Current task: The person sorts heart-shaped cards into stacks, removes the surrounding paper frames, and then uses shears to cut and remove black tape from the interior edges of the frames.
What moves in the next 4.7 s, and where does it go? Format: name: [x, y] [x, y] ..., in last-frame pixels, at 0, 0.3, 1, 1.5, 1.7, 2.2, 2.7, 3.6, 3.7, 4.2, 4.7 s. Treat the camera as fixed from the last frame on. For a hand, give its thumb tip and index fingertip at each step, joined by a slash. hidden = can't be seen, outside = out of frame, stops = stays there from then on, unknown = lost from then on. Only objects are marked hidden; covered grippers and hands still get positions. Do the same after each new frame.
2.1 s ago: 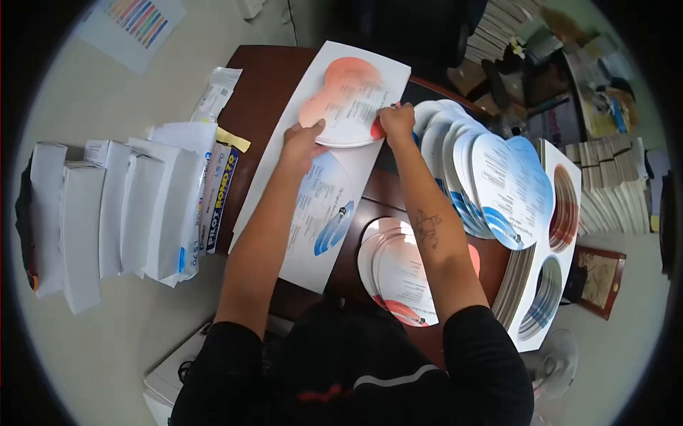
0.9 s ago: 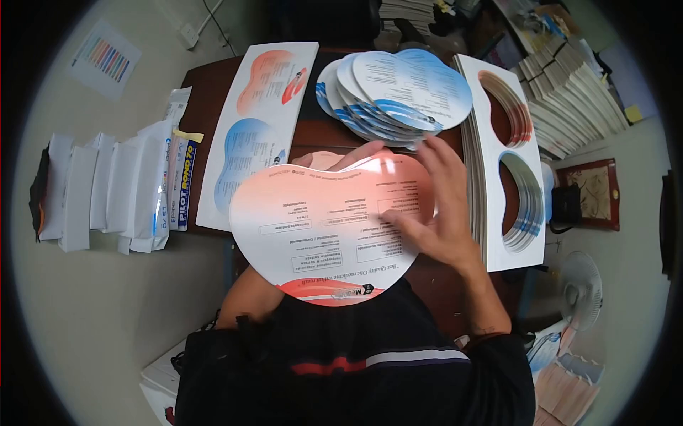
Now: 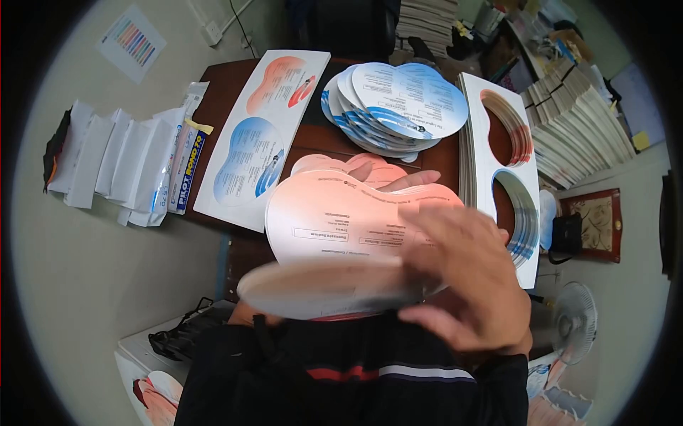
bunch of pink heart-shaped cards: [357, 234] [354, 246] [361, 242] [359, 242] [368, 243] [371, 246] [360, 219] [348, 194] stops
right hand: [415, 307]/[416, 242] [393, 273]/[411, 225] [411, 334]/[410, 314] [404, 268]/[398, 198] [442, 217]/[472, 161] [445, 232]/[449, 206] [410, 207]/[419, 189] [293, 196]/[294, 183] [263, 213]/[264, 200] [248, 192]/[260, 198] [251, 193]/[256, 193]

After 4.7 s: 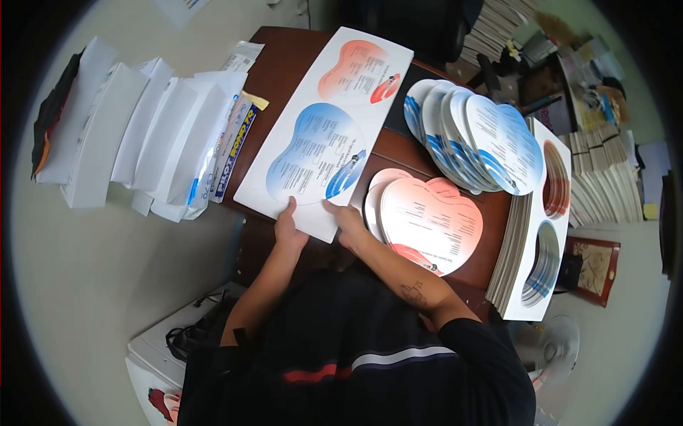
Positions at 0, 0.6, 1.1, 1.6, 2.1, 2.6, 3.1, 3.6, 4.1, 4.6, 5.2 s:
bunch of blue heart-shaped cards: [316, 154] [314, 153] [314, 148] [318, 141] [318, 158] [320, 141] [313, 162] [308, 168] [305, 172] [303, 174] [445, 214]
bunch of pink heart-shaped cards: [357, 71] [356, 73] [355, 73] [359, 74] [358, 73] [361, 74] [358, 72] [353, 70] [349, 68] [348, 67] [375, 75]
thin stack of white die-cut paper frames: [339, 105] [337, 105] [336, 103] [340, 104] [340, 102] [342, 103] [337, 99] [330, 93] [325, 90] [326, 89] [343, 103]
left hand: [291, 196]/[302, 190] [299, 204]/[296, 204] [287, 197]/[285, 195] [280, 182]/[282, 181] [285, 145]/[289, 146] [302, 170]/[301, 164] [273, 149]/[276, 148] [255, 102]/[261, 104] [247, 96]/[252, 100] [246, 89]/[252, 91] [253, 166]/[259, 156]
right hand: [324, 200]/[325, 198] [324, 195]/[328, 199] [341, 195]/[333, 192] [332, 183]/[336, 180] [332, 178]/[335, 183] [339, 178]/[329, 178] [325, 194]/[323, 196] [331, 156]/[362, 140] [326, 149]/[346, 140] [332, 154]/[332, 146] [501, 234]/[501, 218]

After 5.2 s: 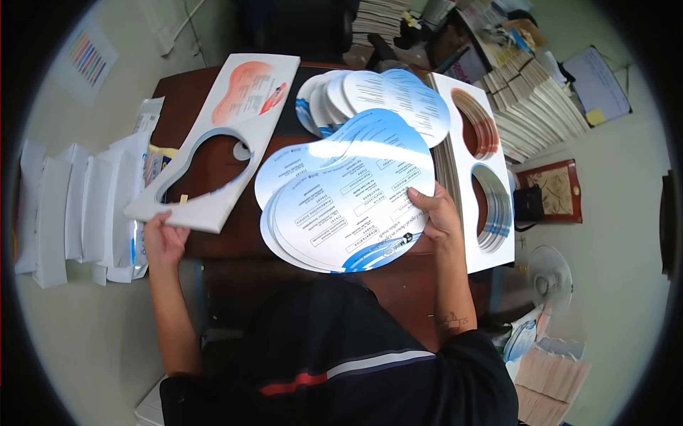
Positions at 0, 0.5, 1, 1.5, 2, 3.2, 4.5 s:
bunch of blue heart-shaped cards: [348, 194] [387, 182] [376, 215] [413, 104] [390, 104] stops
bunch of pink heart-shaped cards: [249, 93] [265, 92] [265, 92] [265, 92] [265, 92] [233, 81] [254, 114]
thin stack of white die-cut paper frames: [233, 128] [240, 134] [249, 131] [249, 131] [249, 131] [203, 114] [169, 131]
left hand: [167, 212]/[171, 202] [211, 243]/[194, 246] [326, 231]/[323, 214] [400, 91]/[370, 79] [334, 109]/[297, 97] [224, 157]/[219, 169] [131, 163]/[130, 178]
right hand: [408, 192]/[405, 176] [447, 192]/[443, 177] [444, 227]/[436, 207] [466, 110]/[476, 104] [438, 109]/[455, 102] [269, 108]/[266, 109] [269, 98]/[274, 102]

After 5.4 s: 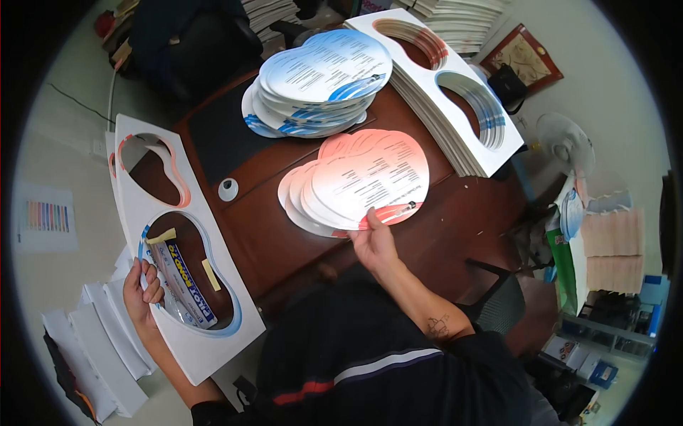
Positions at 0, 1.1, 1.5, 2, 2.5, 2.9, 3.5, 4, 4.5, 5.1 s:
bunch of pink heart-shaped cards: [370, 179] [355, 186] stops
thin stack of white die-cut paper frames: [171, 210] hidden [609, 103] [620, 119] [606, 97] [550, 54] [449, 74] [445, 75] [445, 67] [436, 74]
right hand: [373, 207]/[362, 199] [557, 226]/[551, 222] [618, 159]/[619, 150] [616, 117]/[628, 109] [609, 95]/[604, 97] [558, 29]/[553, 33] [454, 43]/[443, 37] [446, 43]/[440, 41] [456, 46]/[431, 40] [444, 74]/[436, 74]

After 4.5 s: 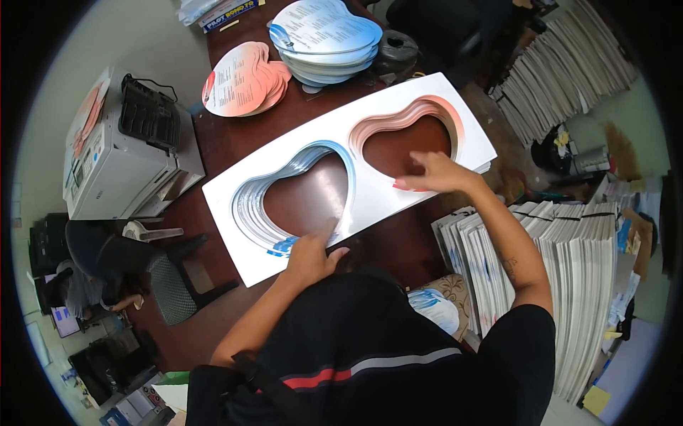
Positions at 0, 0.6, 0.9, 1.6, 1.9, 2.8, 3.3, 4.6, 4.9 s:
thin stack of white die-cut paper frames: [352, 154] [353, 156] [353, 155] [361, 170] [353, 158] [299, 169] [334, 167] [365, 163] [373, 166]
thick stack of white die-cut paper frames: [356, 162] [358, 160] [358, 158] [359, 172] [350, 160] [296, 171] [331, 169] [360, 165] [368, 167]
left hand: [335, 246]/[330, 218] [243, 221]/[254, 223] [248, 221]/[257, 223] [208, 146]/[231, 150] [244, 149]/[264, 167] [210, 221]/[236, 194] [231, 217]/[243, 211] [269, 232]/[270, 224] [250, 242]/[268, 235]
right hand: [404, 185]/[419, 160] [353, 166]/[357, 158] [355, 166]/[359, 156] [384, 236]/[411, 233] [307, 273]/[302, 247] [219, 244]/[255, 229] [244, 239]/[251, 229] [242, 292]/[245, 270] [255, 262]/[273, 245]

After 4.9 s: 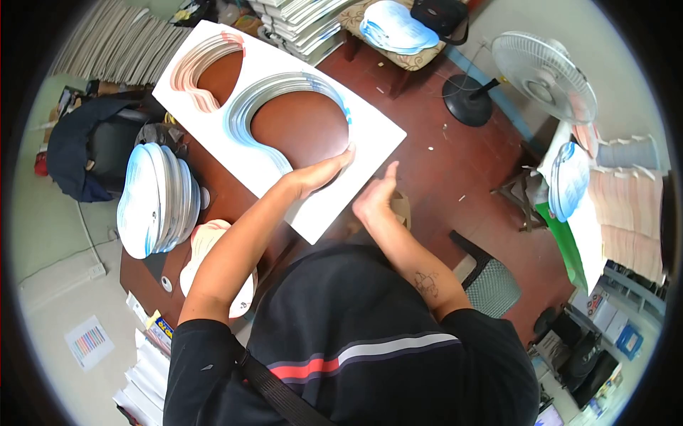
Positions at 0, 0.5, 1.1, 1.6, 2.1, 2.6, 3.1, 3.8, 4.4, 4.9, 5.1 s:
thin stack of white die-cut paper frames: [241, 85] [239, 87] [230, 97] stops
thick stack of white die-cut paper frames: [244, 89] [243, 91] [233, 98] stops
strip of black tape: hidden hidden hidden hidden [141, 120] [143, 127] [172, 213] [263, 240] [286, 204] [290, 197] [292, 196]
left hand: [354, 144]/[352, 153] [350, 138]/[352, 162] [320, 160]/[292, 143] [283, 181]/[246, 168] unknown
right hand: [394, 163]/[369, 157] [396, 156]/[364, 144] [297, 39]/[292, 33] [153, 125]/[132, 130] [137, 118]/[136, 119] [107, 98]/[109, 110] [156, 70]/[180, 69] [352, 138]/[355, 142] [318, 160]/[309, 156] [337, 177]/[332, 168] [339, 179]/[338, 172]

